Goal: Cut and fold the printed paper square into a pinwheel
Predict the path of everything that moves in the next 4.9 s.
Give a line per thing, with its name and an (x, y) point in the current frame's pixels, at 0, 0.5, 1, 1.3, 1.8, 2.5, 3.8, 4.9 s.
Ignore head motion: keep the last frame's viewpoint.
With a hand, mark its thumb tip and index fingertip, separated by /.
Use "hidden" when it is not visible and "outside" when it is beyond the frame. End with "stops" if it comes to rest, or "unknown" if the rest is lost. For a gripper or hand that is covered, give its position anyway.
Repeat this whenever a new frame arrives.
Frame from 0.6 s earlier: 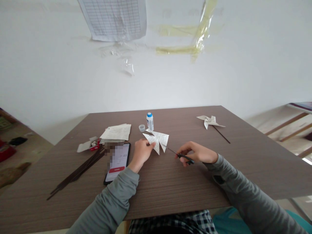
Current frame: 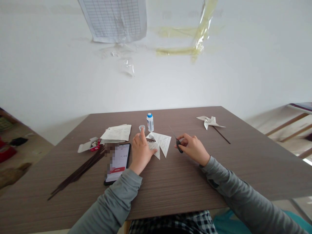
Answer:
printed paper square: (158, 143) (160, 145) (166, 147) (166, 148) (167, 148) (167, 148) (164, 148) (163, 148)
black-handled scissors: (178, 144) (178, 144) (178, 131) (171, 144) (166, 147) (165, 145) (135, 135) (134, 134)
left hand: (152, 149)/(146, 130) (156, 153)/(158, 146) (162, 155)/(166, 147) (163, 155)/(164, 147) (164, 155)/(164, 149) (162, 153)/(165, 155) (129, 140)/(133, 143) (133, 136)/(134, 138)
right hand: (176, 145)/(176, 141) (176, 144)/(173, 143) (182, 137)/(177, 132) (174, 146)/(174, 147) (178, 148)/(170, 147) (176, 149)/(171, 147) (175, 148)/(171, 147) (173, 150)/(168, 149)

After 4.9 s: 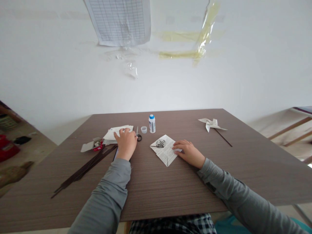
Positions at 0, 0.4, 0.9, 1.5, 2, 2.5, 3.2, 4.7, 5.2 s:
printed paper square: (165, 150) (166, 150) (163, 151) (158, 153) (158, 154) (161, 153) (169, 152) stops
glue bottle with blue top: (152, 124) (152, 124) (152, 124) (152, 124) (152, 124) (165, 122) (175, 138) (184, 135) (174, 140)
left hand: (136, 136)/(137, 138) (162, 155)/(166, 145) (160, 159)/(163, 148) (152, 163)/(156, 151) (152, 163)/(157, 151) (156, 162)/(160, 151) (165, 162)/(167, 152) (164, 162)/(167, 154) (167, 163)/(167, 152)
right hand: (175, 151)/(171, 150) (175, 151)/(169, 149) (173, 145)/(169, 141) (151, 129)/(151, 119) (148, 129)/(150, 124) (162, 127)/(163, 121) (172, 146)/(174, 136) (178, 138)/(179, 135) (170, 142)/(177, 145)

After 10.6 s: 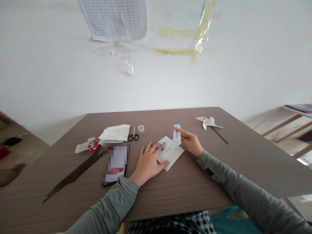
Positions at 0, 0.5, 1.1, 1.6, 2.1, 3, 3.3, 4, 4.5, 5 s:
printed paper square: (167, 152) (167, 152) (163, 153) (156, 153) (154, 154) (160, 150) (161, 149) stops
glue bottle with blue top: (177, 134) (180, 130) (175, 130) (154, 125) (146, 123) stops
left hand: (166, 162)/(163, 147) (166, 161)/(162, 148) (160, 161)/(160, 149) (150, 163)/(153, 150) (148, 164)/(151, 150) (158, 160)/(157, 150) (161, 158)/(159, 148) stops
right hand: (176, 138)/(172, 129) (179, 135)/(174, 131) (175, 134)/(169, 132) (157, 128)/(149, 128) (150, 128)/(141, 126) (169, 150)/(166, 152) (168, 161)/(168, 157) (168, 156)/(165, 156) (169, 151)/(165, 155) (170, 149)/(169, 149)

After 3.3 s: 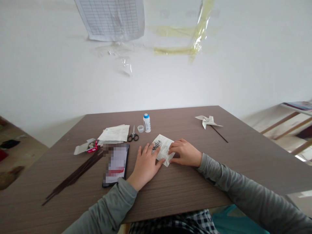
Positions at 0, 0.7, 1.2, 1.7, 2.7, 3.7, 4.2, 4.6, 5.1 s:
right hand: (168, 161)/(168, 157) (169, 156)/(166, 156) (170, 151)/(166, 155) (170, 149)/(169, 149) (167, 151)/(164, 151) (166, 152)/(161, 154) stops

